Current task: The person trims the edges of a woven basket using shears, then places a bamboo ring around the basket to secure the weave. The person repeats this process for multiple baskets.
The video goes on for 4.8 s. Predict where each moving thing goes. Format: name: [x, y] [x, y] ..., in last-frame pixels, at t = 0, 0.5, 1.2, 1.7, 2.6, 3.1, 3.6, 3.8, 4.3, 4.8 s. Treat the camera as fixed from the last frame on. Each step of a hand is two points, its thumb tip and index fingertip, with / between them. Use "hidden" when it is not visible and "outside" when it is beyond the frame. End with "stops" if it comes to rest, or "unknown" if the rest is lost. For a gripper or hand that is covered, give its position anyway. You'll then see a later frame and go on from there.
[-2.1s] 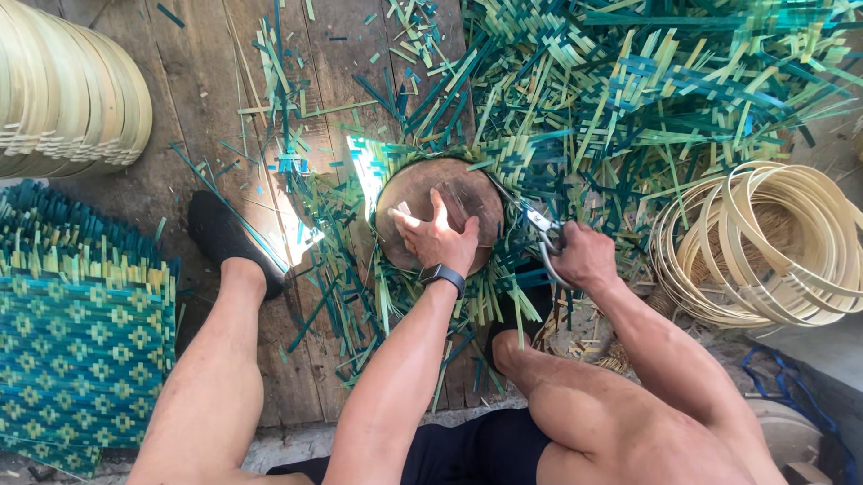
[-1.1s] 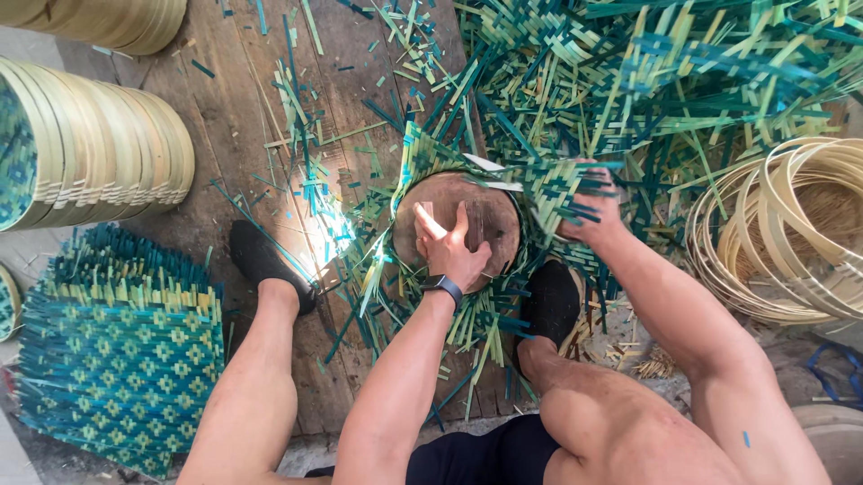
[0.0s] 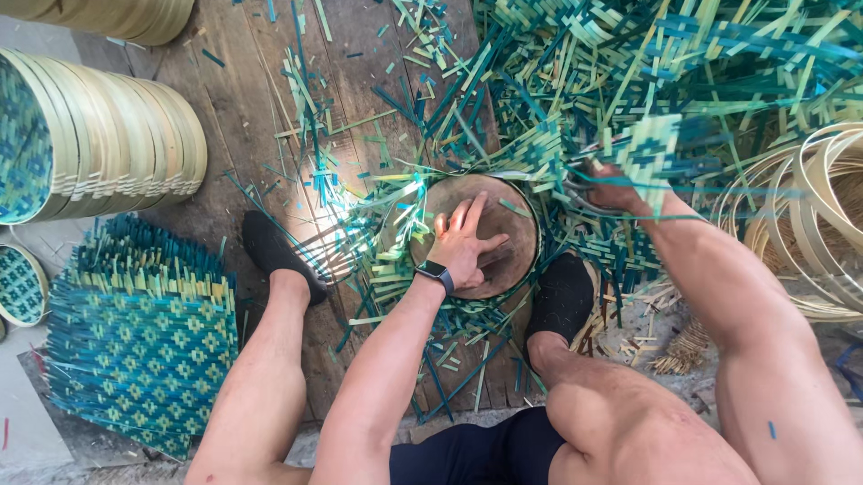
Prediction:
metal shears: [573, 178] [550, 178] [513, 172] [517, 183] [518, 183] [504, 176] [509, 173] [521, 173] [524, 176] [530, 167]
round wooden mold with handles: [472, 236] [468, 238] [469, 238] [468, 238] [457, 237] [454, 235] [456, 231] [456, 232] stops
round woven basket tray: [472, 236] [468, 238] [469, 238] [468, 238] [457, 237] [454, 235] [456, 231] [456, 232] stops
left hand: [474, 279]/[505, 239] [469, 273]/[493, 222] [476, 264]/[503, 225] [503, 234]/[450, 205] [485, 265]/[481, 215] [472, 263]/[487, 219] [499, 237]/[431, 205] [496, 252]/[447, 199] [489, 269]/[468, 203] [487, 276]/[475, 207]
right hand: [576, 180]/[583, 164] [579, 184]/[588, 163] [547, 184]/[561, 160] [547, 195]/[564, 164] [529, 194]/[547, 170] [537, 197]/[545, 157] [543, 191]/[561, 162] [561, 180]/[571, 163] [561, 190]/[567, 173] [556, 187]/[572, 168]

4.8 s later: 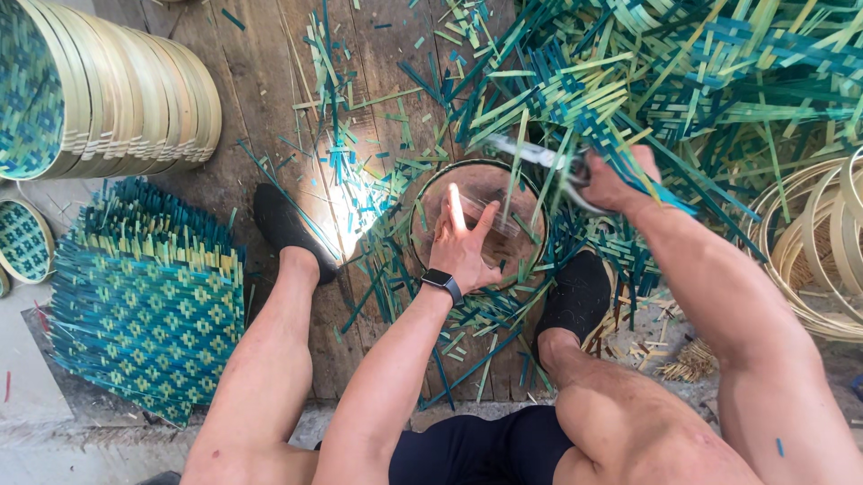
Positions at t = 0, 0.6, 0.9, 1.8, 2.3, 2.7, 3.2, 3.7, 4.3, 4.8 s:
metal shears: [556, 162] [618, 222] [707, 97] [659, 202] stops
round wooden mold with handles: [479, 226] [475, 228] [477, 227] [481, 254] [475, 247] [484, 224] [482, 208] [478, 210] [516, 205] [553, 250]
round woven basket tray: [479, 226] [483, 230] [487, 229] [494, 263] [495, 259] [508, 238] [510, 223] [524, 238] [518, 212] [385, 161]
left hand: [501, 272]/[494, 200] [497, 272]/[493, 199] [497, 274]/[497, 198] [497, 191]/[494, 183] [439, 207]/[430, 196] [431, 209]/[422, 202] [478, 271]/[472, 266] [464, 264]/[450, 250] [436, 203]/[427, 186] [342, 203]/[362, 193]
right hand: [580, 184]/[598, 165] [629, 238]/[648, 220] [688, 120]/[733, 104] [539, 230]/[547, 228] [541, 251]/[546, 247] [556, 219]/[563, 210] [556, 227]/[564, 227] [517, 255]/[573, 181] [530, 233]/[540, 187] [589, 253]/[565, 236]

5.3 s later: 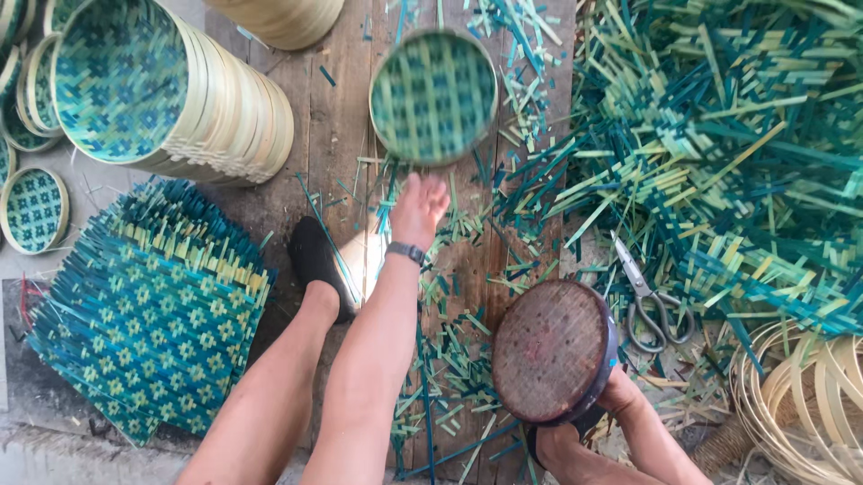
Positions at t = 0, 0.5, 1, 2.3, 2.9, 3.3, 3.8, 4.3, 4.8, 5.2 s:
round wooden mold with handles: [553, 350] [543, 309] [526, 313] hidden hidden hidden hidden hidden hidden hidden
round woven basket tray: [433, 98] [428, 77] [428, 77] hidden hidden hidden hidden hidden hidden hidden
teal woven bamboo mat: [155, 321] [155, 321] [188, 361] [484, 292] [489, 289] [496, 284] stops
thin bamboo ring: hidden hidden hidden hidden outside outside outside outside [547, 365] [529, 373]
left hand: [417, 186]/[421, 185] [277, 335]/[253, 300] [269, 388]/[243, 368] [411, 293]/[410, 286] [407, 289]/[403, 279] [393, 264]/[367, 245] outside/[676, 426] [525, 357]/[532, 434] [419, 310]/[448, 340] [434, 278]/[431, 313]
right hand: [588, 361]/[571, 336] [612, 339]/[584, 330] [558, 396]/[548, 391] [555, 319]/[556, 303] outside outside outside [544, 458]/[531, 444] [704, 348]/[664, 319] [655, 336]/[632, 304]

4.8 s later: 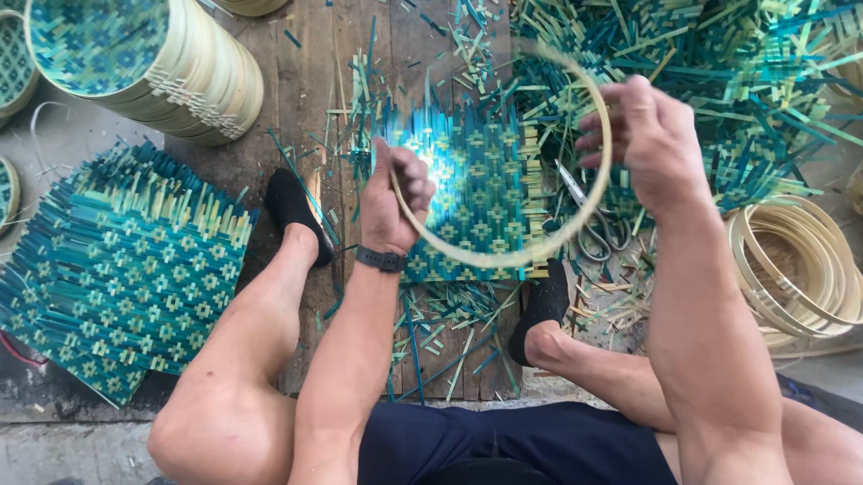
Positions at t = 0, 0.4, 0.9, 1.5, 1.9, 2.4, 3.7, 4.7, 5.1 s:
thin bamboo ring: [499, 155] [487, 193] [452, 183] [453, 194] [449, 194] [449, 198] [447, 188] [449, 184] [455, 190]
left hand: [389, 143]/[418, 168] [397, 128]/[399, 160] [370, 168]/[376, 171] [381, 204]/[385, 199] [377, 204]/[383, 197] [379, 202]/[383, 196] [435, 137]/[431, 137] [432, 146]/[436, 147] [439, 141]/[447, 136]
right hand: [605, 98]/[579, 102] [577, 137]/[558, 126] [521, 170]/[527, 161] [510, 193]/[516, 184] [508, 190]/[514, 185] [507, 194]/[514, 188] [436, 256]/[422, 209] [462, 139]/[462, 134] [481, 148]/[490, 160]

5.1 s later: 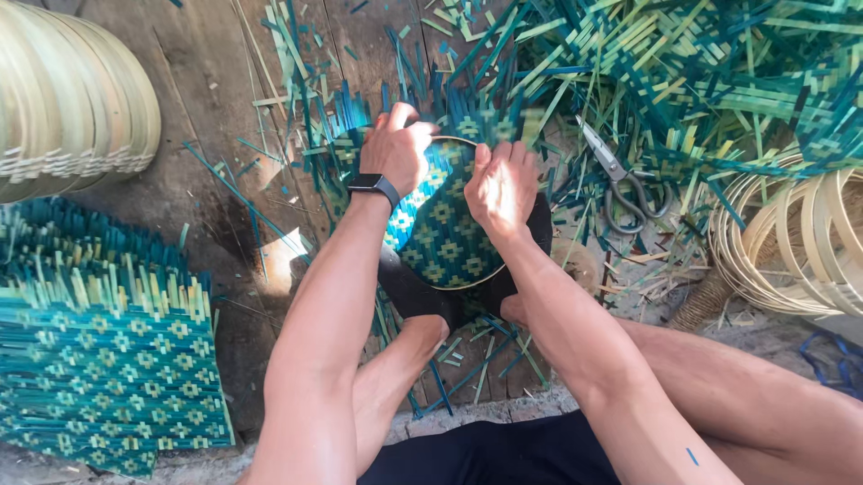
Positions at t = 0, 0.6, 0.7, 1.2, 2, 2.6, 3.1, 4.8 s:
left hand: [423, 144]/[432, 134] [425, 145]/[429, 145] [426, 147]/[427, 148] [413, 149]/[393, 117] [381, 190]/[379, 206] [383, 203]/[384, 216] [387, 212]/[380, 217] [401, 268]/[400, 262]
right hand: [482, 146]/[496, 155] [466, 142]/[477, 147] [470, 136]/[480, 147] [419, 144]/[425, 139] [380, 169]/[389, 157] [454, 151]/[467, 139] [513, 153]/[515, 159] [656, 174]/[680, 157]

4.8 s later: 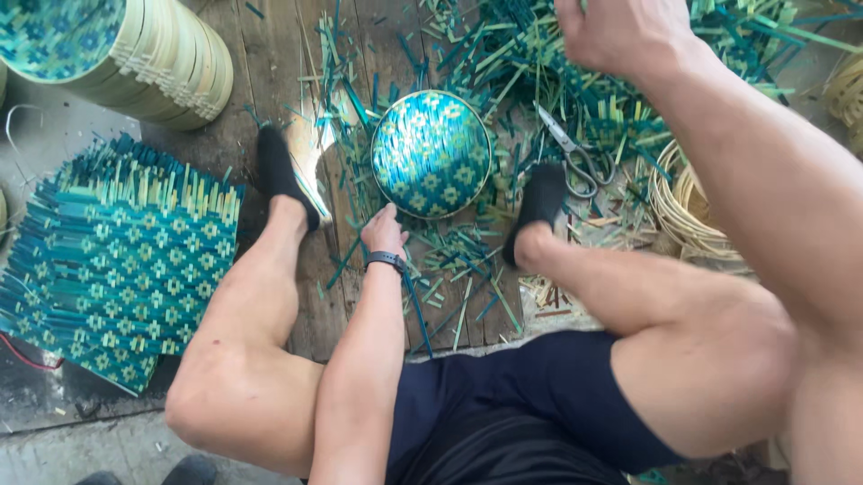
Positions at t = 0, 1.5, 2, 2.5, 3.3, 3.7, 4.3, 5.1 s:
metal shears: [570, 151] [570, 151] [570, 151] [574, 161] [558, 116] [515, 136] [519, 151] [492, 127]
round wooden mold with handles: hidden [450, 102] [468, 125] [462, 140] [444, 144] [441, 147] [446, 144] [449, 148]
teal woven bamboo mat: [431, 155] [457, 127] [466, 148] [454, 162] [436, 168] [432, 170] [439, 170] [438, 176]
thin bamboo ring: [431, 155] [451, 122] [466, 144] [454, 160] [436, 166] [435, 167] [441, 165] [443, 169]
left hand: [392, 206]/[391, 209] [334, 125]/[321, 123] [445, 133]/[415, 131] [487, 137]/[451, 108] [471, 137]/[403, 137] [468, 142]/[400, 143] [476, 150]/[415, 121] [469, 169]/[428, 116]
right hand: [567, 26]/[583, 23] [443, 148]/[444, 77] [470, 126]/[482, 97] [585, 185]/[598, 164] [562, 148]/[560, 145] [513, 141]/[512, 142] [524, 163]/[545, 153] [515, 140]/[532, 119]

